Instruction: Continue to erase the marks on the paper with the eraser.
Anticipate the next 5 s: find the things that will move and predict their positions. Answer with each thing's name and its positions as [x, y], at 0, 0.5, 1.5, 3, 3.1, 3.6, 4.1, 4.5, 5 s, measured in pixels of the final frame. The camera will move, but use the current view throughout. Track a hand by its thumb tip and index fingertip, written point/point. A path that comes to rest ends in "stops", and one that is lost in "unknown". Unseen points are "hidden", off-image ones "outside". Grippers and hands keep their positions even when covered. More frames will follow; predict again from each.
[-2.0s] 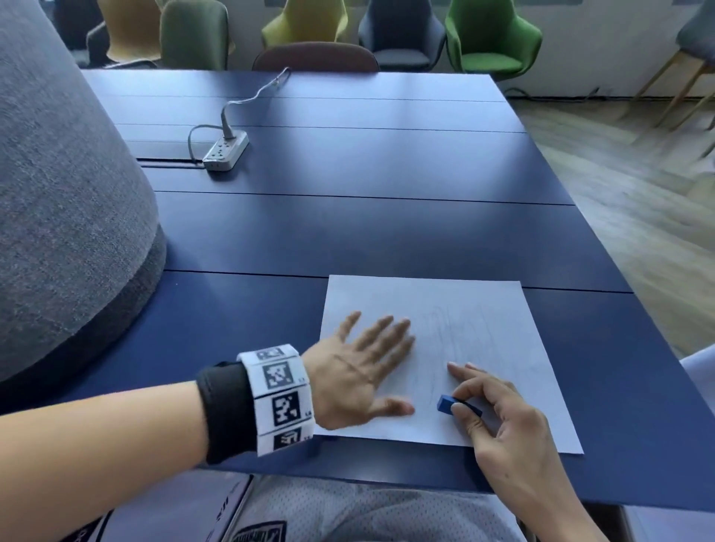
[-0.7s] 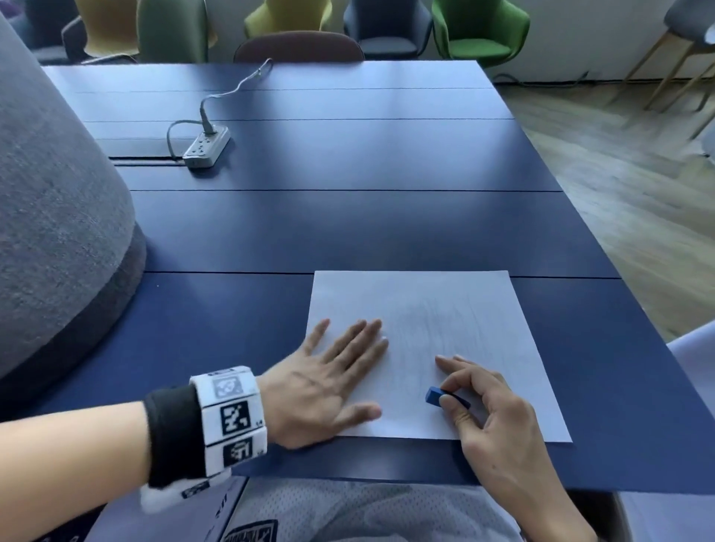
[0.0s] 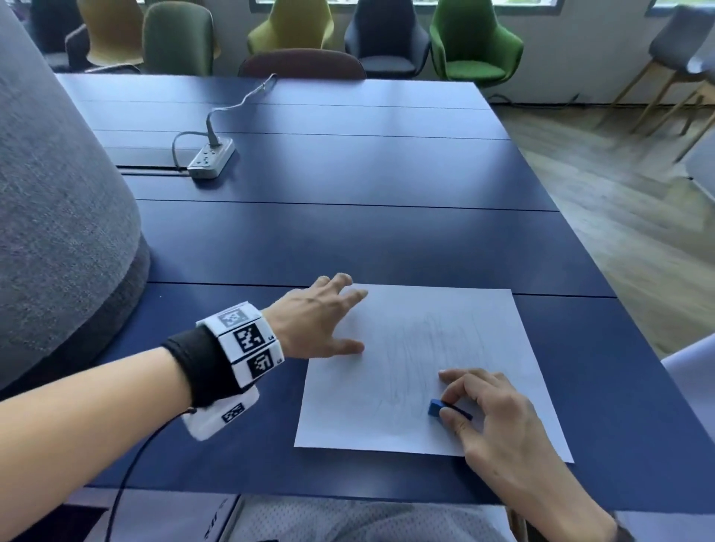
small blue eraser: [439, 409] [387, 294] [373, 303] [379, 311] [382, 333] [382, 324] [380, 351] [381, 341] [381, 353]
left hand: [364, 344]/[364, 291] [356, 370]/[363, 290] [357, 371]/[365, 285] [357, 371]/[362, 286] [357, 371]/[362, 285] [358, 371]/[364, 286] [358, 371]/[363, 285] [362, 367]/[373, 307] [344, 399]/[371, 304]
right hand: [442, 422]/[443, 423] [389, 292]/[388, 289] [376, 300]/[372, 302] [384, 311]/[378, 313] [385, 329]/[378, 331] [387, 322]/[383, 324] [384, 346]/[378, 349] [388, 337]/[379, 340] [385, 347]/[377, 348]

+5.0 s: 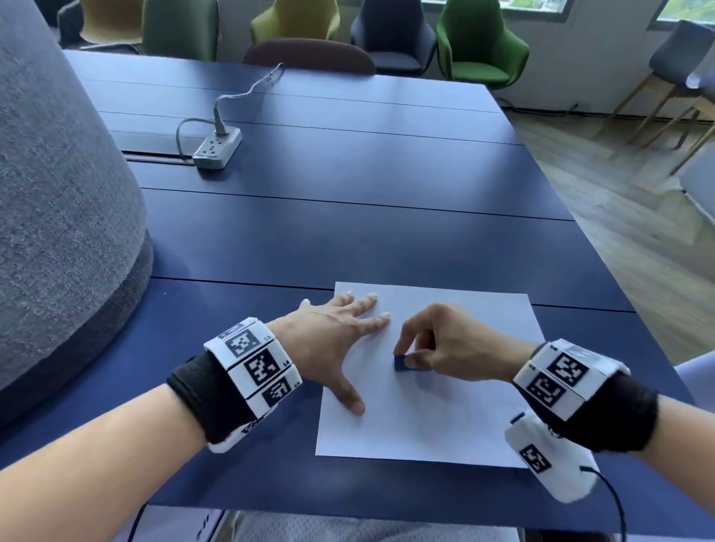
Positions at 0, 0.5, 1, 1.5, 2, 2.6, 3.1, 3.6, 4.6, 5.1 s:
small blue eraser: [401, 363] [398, 364] [400, 369] [403, 419] [404, 402] [405, 376] [399, 365] [404, 315] [402, 307] [410, 326]
left hand: [361, 411]/[389, 311] [359, 417]/[387, 310] [357, 416]/[387, 312] [355, 418]/[391, 314] [357, 417]/[379, 305] [357, 415]/[378, 302] [357, 416]/[376, 304] [356, 418]/[377, 304] [356, 416]/[377, 304] [355, 416]/[384, 309]
right hand: [405, 357]/[397, 359] [403, 361]/[394, 363] [407, 364]/[398, 368] [405, 415]/[404, 417] [408, 398]/[408, 400] [411, 371]/[404, 375] [405, 361]/[396, 364] [408, 312]/[401, 312] [408, 302]/[402, 304] [416, 323]/[410, 328]

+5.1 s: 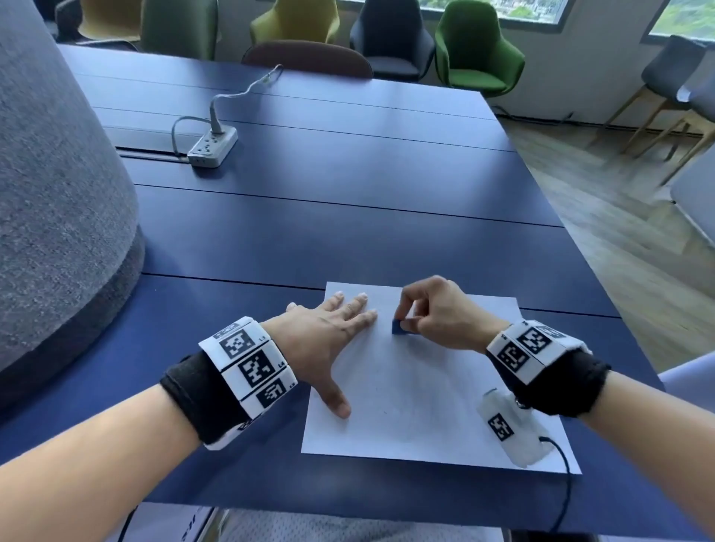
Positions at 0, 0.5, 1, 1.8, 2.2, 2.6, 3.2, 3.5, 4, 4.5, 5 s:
small blue eraser: [399, 326] [398, 346] [399, 386] [404, 385] [401, 428] [405, 393] [415, 394] [410, 383] [407, 336] [397, 292] [403, 328]
left hand: [342, 415]/[375, 310] [341, 416]/[377, 310] [342, 416]/[382, 313] [343, 416]/[386, 318] [341, 416]/[384, 317] [341, 416]/[386, 317] [341, 416]/[375, 307] [341, 417]/[379, 311] stops
right hand: [405, 324]/[399, 328] [406, 339]/[398, 344] [406, 378]/[397, 383] [411, 381]/[405, 384] [408, 417]/[397, 421] [414, 387]/[403, 392] [423, 389]/[413, 391] [418, 378]/[409, 380] [412, 333]/[404, 334] [399, 287]/[396, 286] [407, 324]/[400, 326]

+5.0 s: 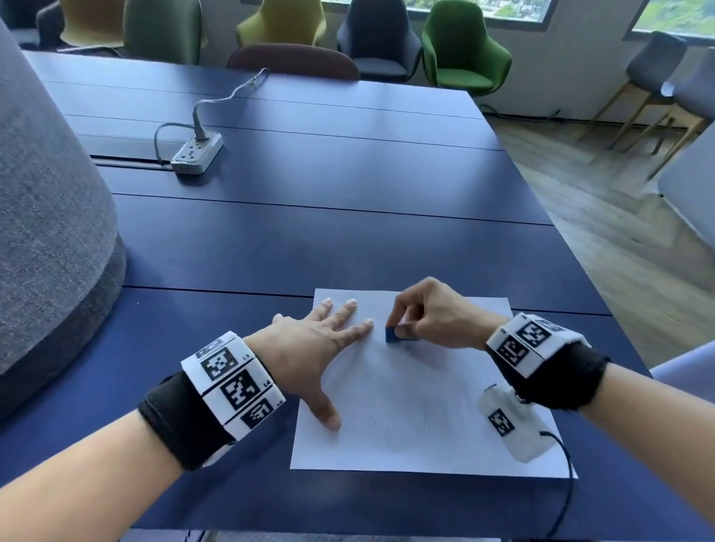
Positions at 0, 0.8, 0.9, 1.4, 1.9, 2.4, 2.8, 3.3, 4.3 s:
small blue eraser: [393, 334] [396, 337] [396, 350] [399, 356] [397, 311] [402, 329] [398, 310] [398, 340] [411, 381]
right hand: [398, 329]/[391, 332] [403, 332]/[393, 337] [402, 345]/[392, 348] [406, 352]/[395, 354] [401, 308]/[394, 308] [409, 324]/[399, 327] [404, 304]/[396, 307] [403, 334]/[393, 338] [419, 370]/[410, 377]

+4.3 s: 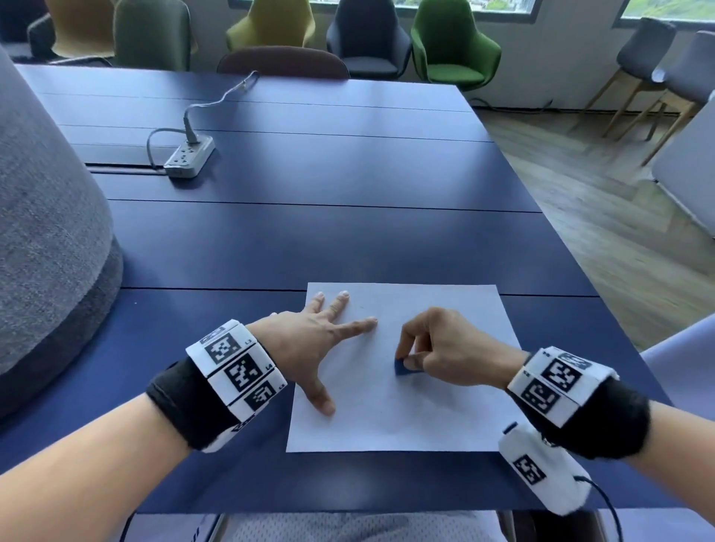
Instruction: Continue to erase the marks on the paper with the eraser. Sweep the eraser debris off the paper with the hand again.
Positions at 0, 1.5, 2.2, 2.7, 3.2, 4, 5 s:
small blue eraser: [402, 367] [395, 399] [389, 416] [388, 394] [407, 396] [409, 384] [464, 404]
left hand: [323, 417]/[373, 317] [325, 415]/[375, 318] [326, 416]/[373, 318] [325, 416]/[374, 318] [323, 417]/[374, 319] [324, 416]/[375, 319] [330, 430]/[382, 329]
right hand: [410, 356]/[401, 362] [406, 391]/[389, 397] [401, 399]/[381, 414] [401, 383]/[380, 394] [415, 388]/[401, 395] [418, 376]/[408, 382] [468, 407]/[463, 405]

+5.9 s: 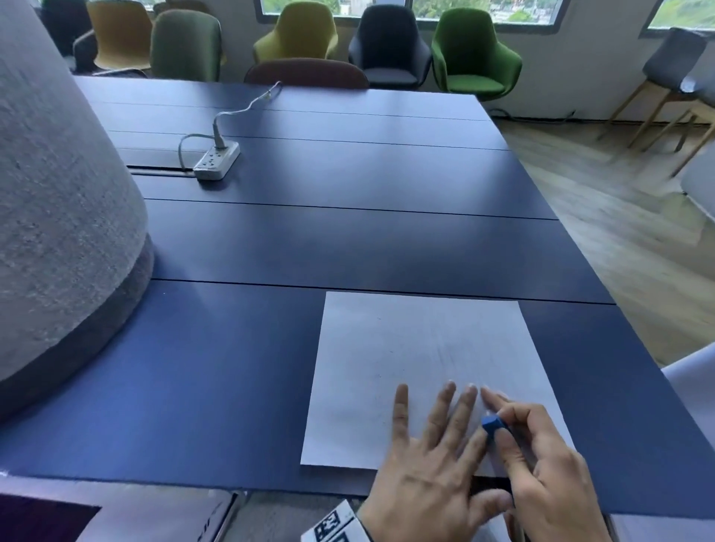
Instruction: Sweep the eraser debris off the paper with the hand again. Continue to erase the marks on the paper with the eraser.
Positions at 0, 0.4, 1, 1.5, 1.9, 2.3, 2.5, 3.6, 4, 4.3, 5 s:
small blue eraser: [493, 425] [493, 426] [493, 426] [492, 427] [493, 426] [492, 427] [494, 427] [494, 427] [492, 422] [484, 413] [419, 305]
left hand: [495, 477]/[465, 436] [371, 398]/[337, 361] [414, 450]/[398, 394] [383, 356]/[339, 298] [477, 395]/[462, 331] [383, 336]/[334, 298] [475, 380]/[436, 323] [389, 386]/[353, 324] [372, 342]/[366, 289] [398, 356]/[411, 303] [390, 359]/[411, 301]
right hand: [490, 437]/[488, 429] [489, 440]/[490, 437] [490, 441]/[492, 433] [486, 443]/[492, 434] [488, 441]/[498, 435] [488, 442]/[496, 432] [490, 443]/[499, 434] [490, 442]/[496, 434] [491, 437]/[494, 427] [482, 427]/[482, 415] [421, 305]/[415, 304]

